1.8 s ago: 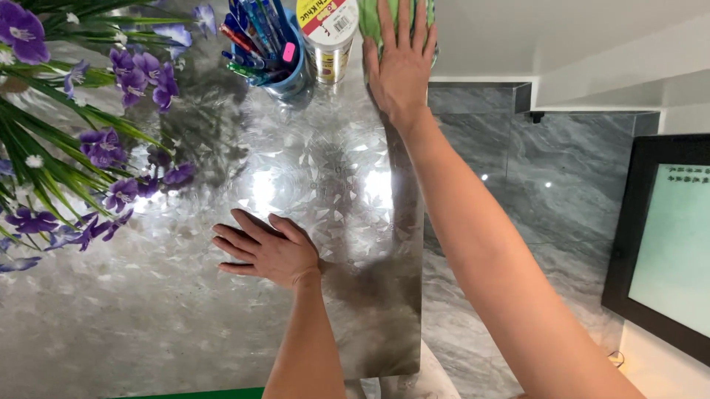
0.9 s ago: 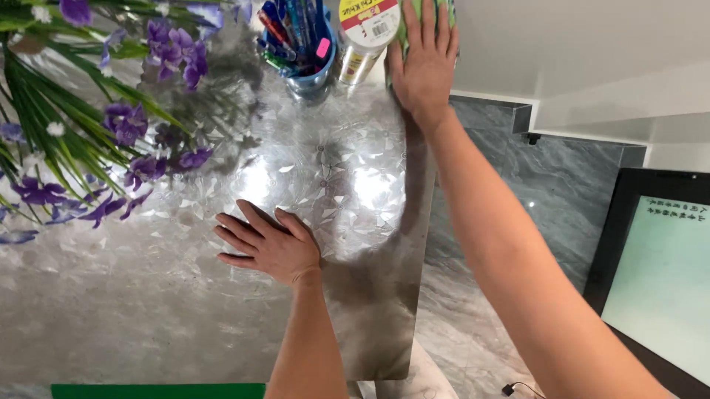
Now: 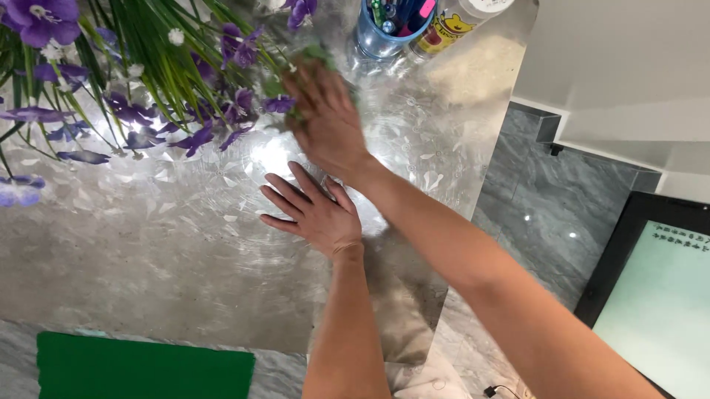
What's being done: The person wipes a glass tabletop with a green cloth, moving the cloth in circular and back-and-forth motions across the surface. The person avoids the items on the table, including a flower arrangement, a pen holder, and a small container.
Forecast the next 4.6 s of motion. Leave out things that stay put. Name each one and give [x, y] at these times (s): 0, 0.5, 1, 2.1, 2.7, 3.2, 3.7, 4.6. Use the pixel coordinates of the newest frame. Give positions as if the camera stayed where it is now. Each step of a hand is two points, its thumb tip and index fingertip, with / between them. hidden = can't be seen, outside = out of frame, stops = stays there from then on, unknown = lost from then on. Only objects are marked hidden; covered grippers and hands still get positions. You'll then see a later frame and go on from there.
green cloth: [307, 84] [371, 131] [486, 50] hidden [484, 160] [492, 38] [495, 110] hidden
right hand: [286, 117]/[286, 82] [351, 160]/[350, 125] [473, 55]/[500, 19] unknown

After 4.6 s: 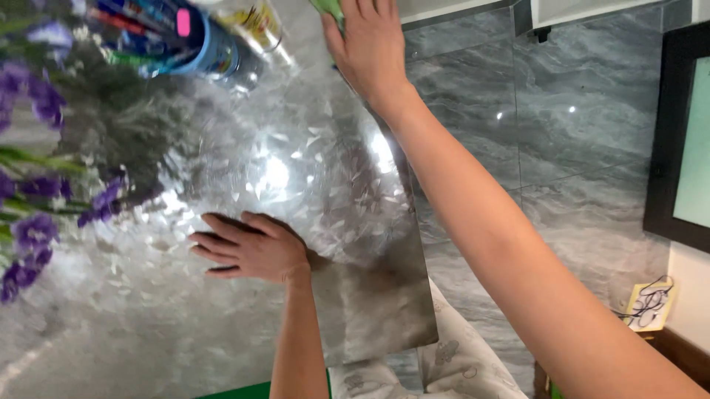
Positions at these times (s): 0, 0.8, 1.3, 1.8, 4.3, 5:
green cloth: hidden [238, 190] [73, 250] [58, 247] [73, 276] [189, 249]
left hand: [241, 215]/[203, 217] [233, 276]/[198, 263] outside/[336, 396] outside/[322, 393] outside [162, 276]/[129, 253]

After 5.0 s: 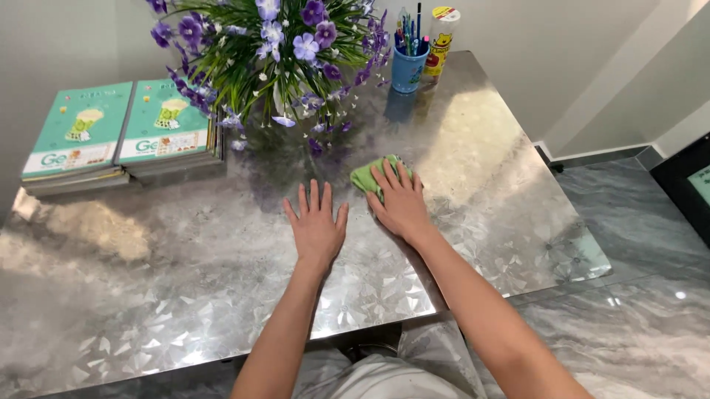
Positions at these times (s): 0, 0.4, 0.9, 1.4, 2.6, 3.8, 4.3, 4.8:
green cloth: [379, 175] [382, 172] [414, 240] [378, 169] [500, 130] [460, 124] [461, 130] [371, 148]
left hand: [347, 206]/[328, 185] [348, 207]/[329, 188] [345, 208]/[326, 187] [344, 210]/[326, 189] [343, 205]/[322, 182] [348, 174]/[329, 157] unknown
right hand: [367, 193]/[371, 168] [369, 190]/[373, 166] [399, 265]/[400, 232] [364, 186]/[368, 162] [487, 135]/[500, 117] [449, 135]/[455, 115] [442, 144]/[452, 124] [355, 166]/[358, 141]

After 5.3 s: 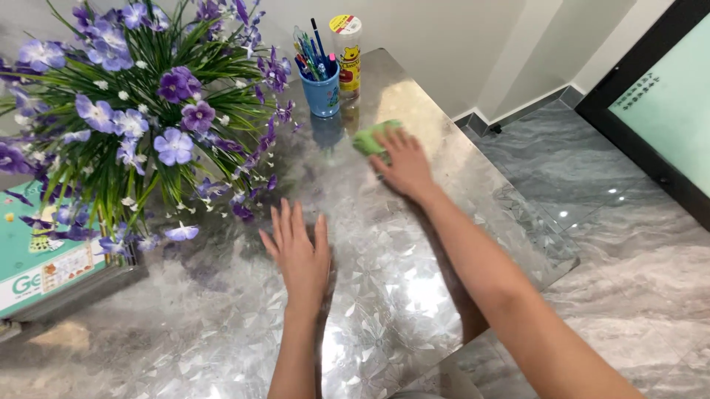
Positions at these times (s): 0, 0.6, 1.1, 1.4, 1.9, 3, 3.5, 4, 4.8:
green cloth: [378, 140] [413, 134] [324, 188] [344, 174] [442, 128] [360, 182] [447, 140] [395, 190] [364, 199]
left hand: [323, 219]/[298, 201] [334, 228]/[306, 211] [323, 224]/[292, 207] stops
right hand: [366, 159]/[372, 133] [393, 147]/[404, 127] [311, 214]/[309, 185] [339, 199]/[335, 172] [431, 142]/[439, 120] [352, 206]/[351, 180] [429, 155]/[441, 133] [377, 213]/[385, 187] [352, 217]/[350, 191]

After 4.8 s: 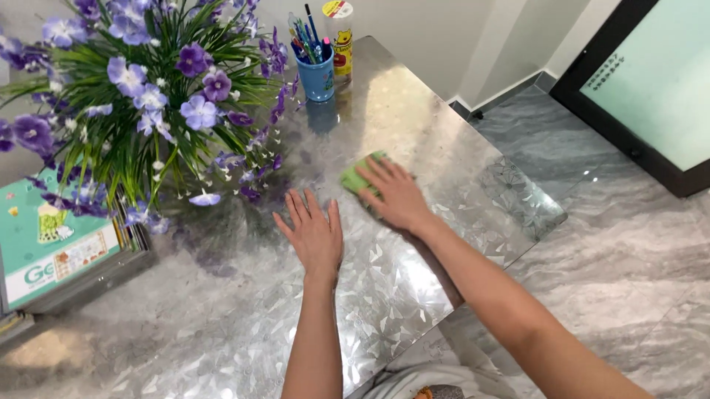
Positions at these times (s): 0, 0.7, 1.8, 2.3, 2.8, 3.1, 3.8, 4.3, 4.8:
green cloth: [368, 175] [438, 128] [400, 105] [398, 109] [331, 157] [360, 136] [414, 122] [348, 176] [442, 143]
right hand: [358, 193]/[354, 169] [416, 140]/[427, 118] [386, 116]/[391, 97] [378, 117]/[384, 99] [317, 175]/[313, 151] [352, 156]/[350, 131] [395, 135]/[403, 113] [338, 200]/[335, 171] [432, 159]/[436, 134]

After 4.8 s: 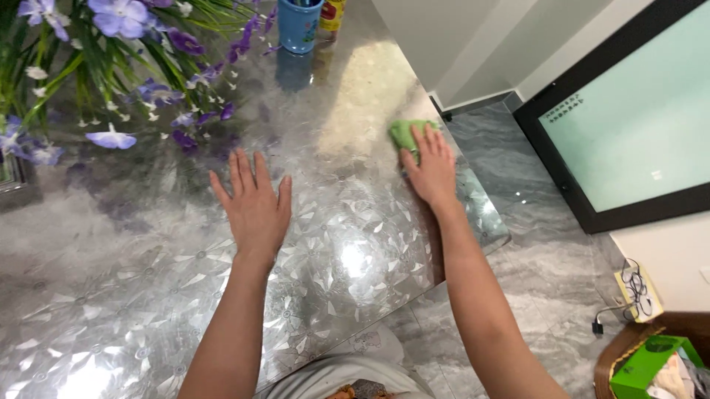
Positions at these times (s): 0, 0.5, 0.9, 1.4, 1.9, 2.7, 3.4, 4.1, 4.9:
green cloth: [414, 137] [409, 154] [331, 196] [418, 171] [441, 184] [432, 134] [464, 189] [438, 147] [442, 167]
right hand: [400, 152]/[410, 126] [391, 169]/[403, 143] [303, 217]/[316, 188] [404, 182]/[417, 162] [423, 195]/[434, 174] [421, 142]/[431, 122] [454, 204]/[465, 179] [431, 159]/[439, 135] [430, 184]/[435, 155]

